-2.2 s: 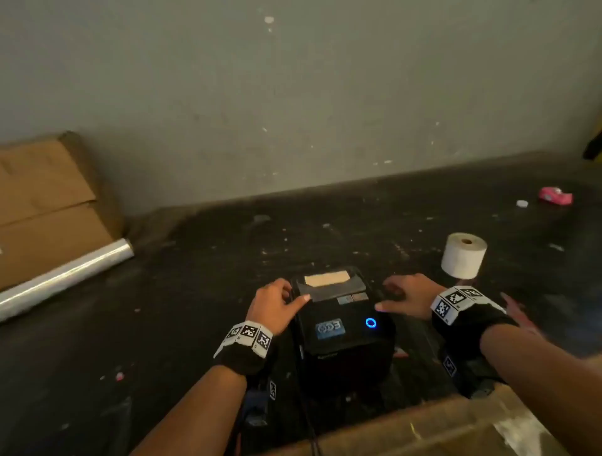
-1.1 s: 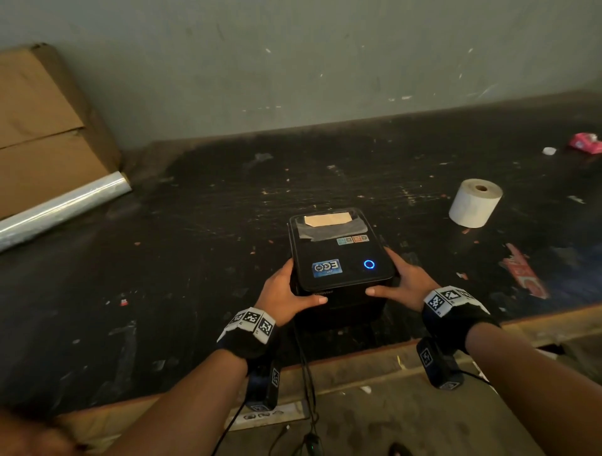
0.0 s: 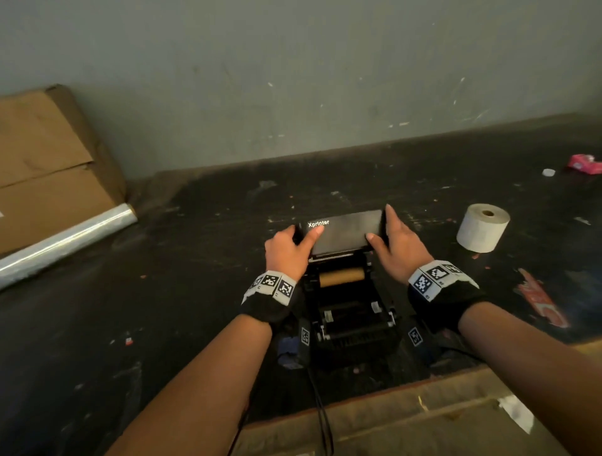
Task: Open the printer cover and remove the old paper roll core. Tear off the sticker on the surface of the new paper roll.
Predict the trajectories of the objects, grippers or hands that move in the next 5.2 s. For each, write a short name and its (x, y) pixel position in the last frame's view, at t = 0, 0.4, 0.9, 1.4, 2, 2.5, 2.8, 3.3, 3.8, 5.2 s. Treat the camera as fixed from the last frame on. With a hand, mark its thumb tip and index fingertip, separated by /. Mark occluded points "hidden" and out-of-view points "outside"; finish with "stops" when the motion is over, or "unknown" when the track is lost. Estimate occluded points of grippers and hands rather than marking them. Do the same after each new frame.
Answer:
black label printer with hinged cover: (346, 268) (339, 250) (339, 250) (337, 244) stops
brown cardboard roll core: (341, 276) (341, 276) (341, 276) (343, 275) (346, 257) (396, 247) (446, 236) (502, 203) (477, 219) (436, 270)
black roll holder spindle: hidden hidden hidden hidden (373, 247) (430, 238) (497, 224) (566, 181) (528, 194) (500, 256)
black holder end disc: hidden hidden hidden hidden (320, 260) (365, 250) (409, 243) (423, 245) hidden hidden
left hand: (321, 224)/(310, 237) (311, 195)/(291, 186) (309, 193)/(286, 182) (326, 276)/(314, 263) (320, 250)/(315, 242) (365, 238)/(368, 235) (410, 228)/(408, 227) (433, 232)/(424, 235) (413, 270)/(397, 270) (431, 278)/(416, 273)
right hand: (368, 234)/(386, 206) (353, 191)/(358, 177) (353, 183)/(359, 172) (361, 273)/(365, 274) (374, 252)/(366, 250) (431, 241)/(426, 229) (476, 232)/(477, 226) (523, 196)/(517, 192) (485, 209)/(484, 204) (483, 252)/(477, 253)

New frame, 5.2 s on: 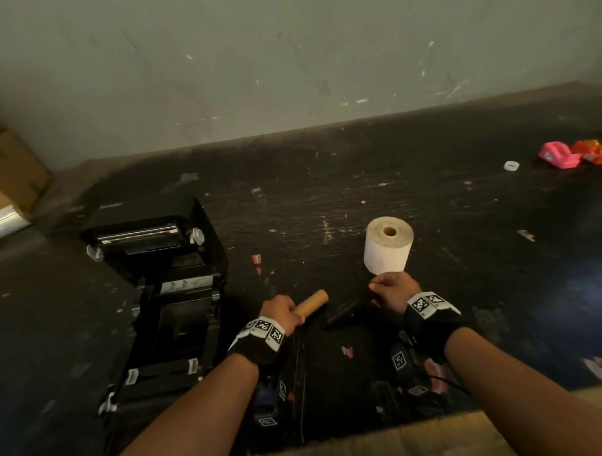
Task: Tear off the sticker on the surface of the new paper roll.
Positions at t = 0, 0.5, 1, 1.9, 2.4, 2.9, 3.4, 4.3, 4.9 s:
white paper roll: (388, 245) (388, 245) (382, 245) (371, 211) (332, 205) (336, 209) (327, 213) (322, 220) (320, 219)
small white sticker: hidden hidden hidden (357, 203) (338, 183) (338, 187) (332, 191) (328, 194) (322, 190)
left hand: (302, 316)/(293, 305) (317, 304)/(305, 289) (366, 271)/(363, 246) (372, 214)/(344, 170) (321, 184)/(310, 170) (324, 185)/(313, 168) (312, 188)/(305, 170) (315, 199)/(304, 176) (308, 196)/(300, 177)
right hand: (371, 285)/(367, 284) (378, 274)/(379, 276) (367, 255)/(380, 223) (390, 194)/(379, 197) (356, 194)/(347, 171) (352, 188)/(346, 187) (349, 204)/(338, 189) (342, 195)/(335, 197) (325, 189)/(325, 197)

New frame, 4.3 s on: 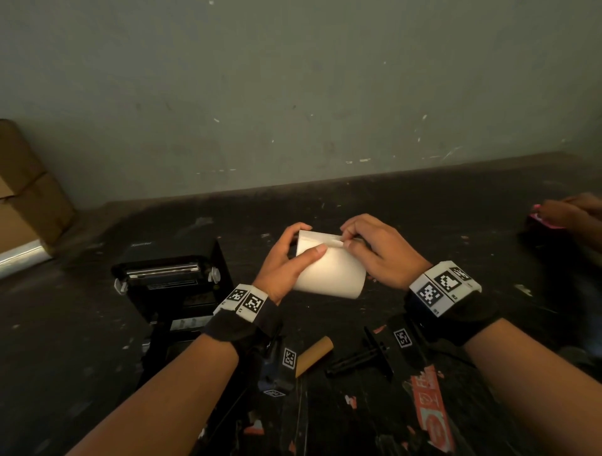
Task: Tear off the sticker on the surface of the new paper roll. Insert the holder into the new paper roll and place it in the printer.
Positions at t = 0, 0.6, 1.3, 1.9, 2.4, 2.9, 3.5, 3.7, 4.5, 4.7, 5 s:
black roll holder spindle: (362, 359) (362, 359) (362, 359) (362, 359) (362, 359) (358, 359) (375, 332) (391, 286) (367, 247) (361, 246) (347, 252)
white paper roll: (329, 264) (327, 263) (320, 262) (311, 303) (317, 306) (307, 309) (306, 301) (309, 286) (296, 261) (291, 259) (304, 258)
small white sticker: (336, 243) (330, 239) (357, 227) (404, 348) stops
left hand: (323, 246)/(314, 226) (317, 243)/(310, 226) (305, 240)/(299, 227) (300, 280)/(294, 273) (308, 284)/(301, 273) (298, 286)/(290, 274) (294, 279)/(288, 268) (297, 264)/(291, 256) (277, 240)/(280, 237) (270, 237)/(275, 235) (284, 235)/(289, 232)
right hand: (347, 243)/(341, 245) (332, 238)/(332, 244) (365, 221)/(360, 234) (406, 349)/(404, 347) (394, 342)/(400, 340) (373, 342)/(378, 342) (391, 319)/(391, 308) (413, 275)/(417, 265) (394, 241)/(396, 229) (387, 242)/(389, 228) (348, 256)/(348, 239)

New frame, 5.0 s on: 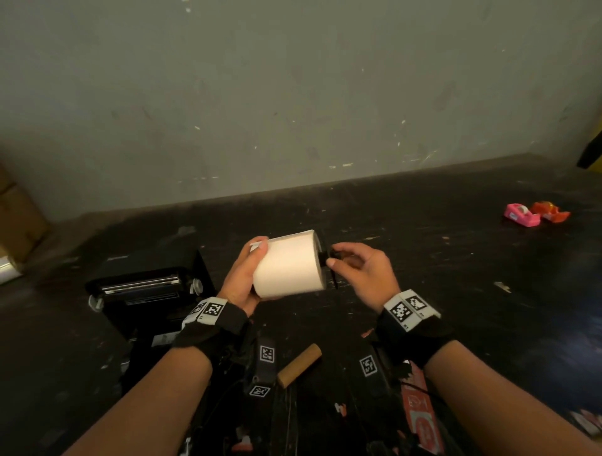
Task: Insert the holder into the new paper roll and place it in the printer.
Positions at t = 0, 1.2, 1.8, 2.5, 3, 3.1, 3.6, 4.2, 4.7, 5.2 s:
black roll holder spindle: (329, 259) (349, 271) (349, 287) (378, 298) (375, 300) (374, 297) (374, 269) (370, 263) (308, 284) (197, 331)
black holder end disc: hidden hidden hidden hidden (264, 341) (273, 314) (290, 271) (297, 270) (226, 299) (94, 362)
white paper roll: (288, 265) (319, 282) (315, 297) (342, 307) (340, 308) (338, 305) (337, 272) (332, 268) (264, 293) (135, 351)
left hand: (267, 243)/(272, 239) (301, 264)/(301, 256) (269, 295)/(266, 286) (266, 376)/(254, 365) (268, 327)/(268, 319) (272, 305)/(270, 296) (287, 261)/(286, 250) (297, 260)/(304, 255) (238, 273)/(242, 271) (105, 340)/(121, 329)
right hand: (332, 261)/(331, 244) (328, 276)/(340, 242) (325, 293)/(338, 261) (353, 302)/(365, 275) (349, 303)/(362, 276) (349, 300)/(361, 273) (346, 267)/(357, 247) (342, 265)/(361, 239) (269, 292)/(289, 250) (119, 351)/(180, 302)

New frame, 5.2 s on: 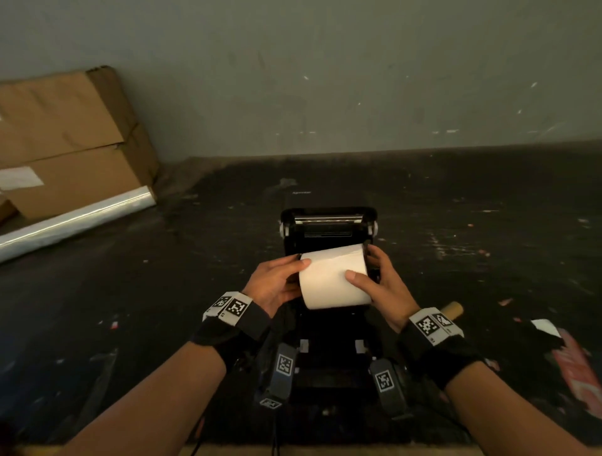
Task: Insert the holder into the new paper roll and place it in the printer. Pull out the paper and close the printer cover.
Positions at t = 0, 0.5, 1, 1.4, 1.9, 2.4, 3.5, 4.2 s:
black roll holder spindle: (371, 270) (354, 274) (349, 280) hidden hidden hidden hidden hidden
black holder end disc: (299, 279) (286, 286) (286, 288) hidden hidden hidden hidden hidden
white paper roll: (334, 276) (321, 280) (319, 285) (329, 295) (331, 302) stops
left hand: (310, 263)/(309, 257) (294, 269)/(297, 265) (294, 270)/(294, 266) (307, 278)/(302, 271) (309, 287)/(304, 274) (310, 287)/(304, 274) (312, 285)/(314, 279) (310, 314)/(316, 310)
right hand: (344, 272)/(364, 241) (354, 270)/(350, 267) (350, 276)/(347, 273) (361, 292)/(357, 287) (366, 298)/(358, 295) (345, 283)/(356, 292) (343, 295)/(343, 279) (353, 320)/(353, 315)

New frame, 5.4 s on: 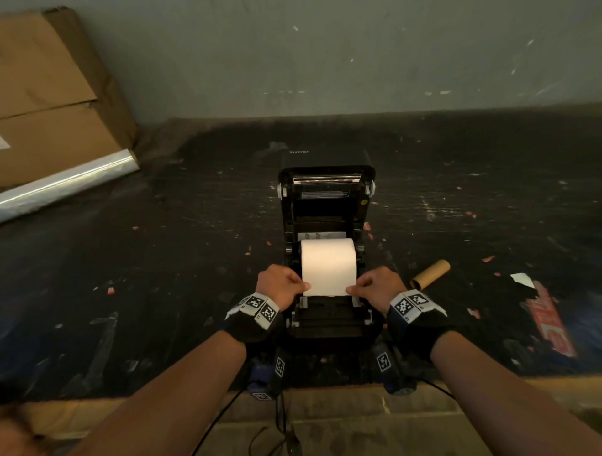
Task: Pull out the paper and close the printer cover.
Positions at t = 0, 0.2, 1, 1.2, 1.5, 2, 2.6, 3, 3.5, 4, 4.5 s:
left hand: (309, 282)/(303, 282) (309, 287)/(303, 286) (307, 289)/(303, 289) (305, 288)/(302, 289) (307, 291)/(301, 292) (308, 289)/(304, 288) (311, 289)/(305, 290) (310, 291)/(304, 291) (310, 286)/(300, 272) (327, 313)/(323, 297) (329, 326)/(326, 323)
right hand: (347, 286)/(351, 289) (347, 288)/(351, 292) (347, 287)/(352, 294) (349, 284)/(353, 295) (350, 287)/(351, 294) (349, 289)/(351, 291) (349, 290)/(352, 294) (348, 291)/(351, 292) (347, 310)/(342, 300) (352, 309)/(353, 312) (352, 319)/(350, 321)

